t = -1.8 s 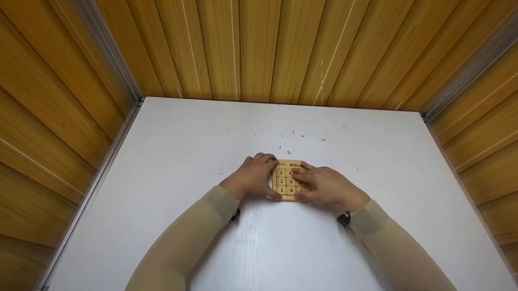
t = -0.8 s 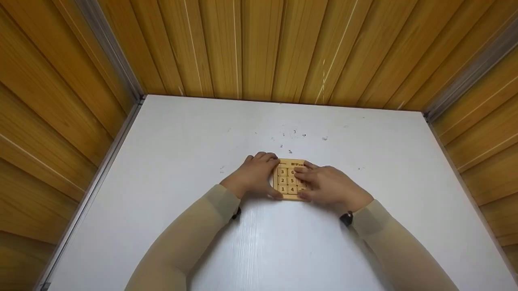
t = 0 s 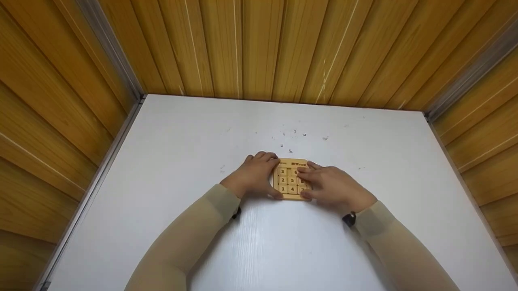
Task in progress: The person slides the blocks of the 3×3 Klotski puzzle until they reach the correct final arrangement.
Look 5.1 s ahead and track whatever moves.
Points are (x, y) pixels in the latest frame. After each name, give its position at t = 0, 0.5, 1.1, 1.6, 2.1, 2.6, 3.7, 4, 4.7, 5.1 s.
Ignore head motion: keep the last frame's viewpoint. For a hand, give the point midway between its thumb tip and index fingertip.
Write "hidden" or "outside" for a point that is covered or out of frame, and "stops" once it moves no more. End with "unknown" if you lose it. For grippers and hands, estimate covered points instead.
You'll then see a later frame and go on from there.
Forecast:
right hand: (304, 186) (306, 186) (308, 187) (309, 187) (309, 185) (303, 182) (292, 183) stops

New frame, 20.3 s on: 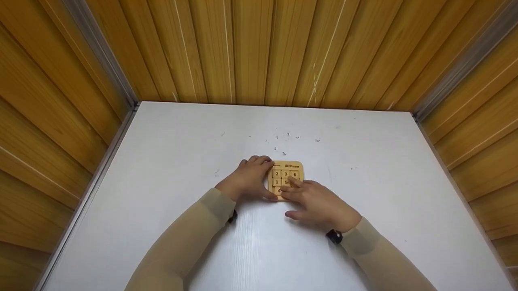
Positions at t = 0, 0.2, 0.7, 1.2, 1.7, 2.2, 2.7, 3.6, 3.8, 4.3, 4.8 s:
right hand: (288, 207) (286, 207) (290, 204) (305, 204) (306, 205) (303, 206) (303, 206) (298, 206) (297, 207) (295, 207) (300, 202)

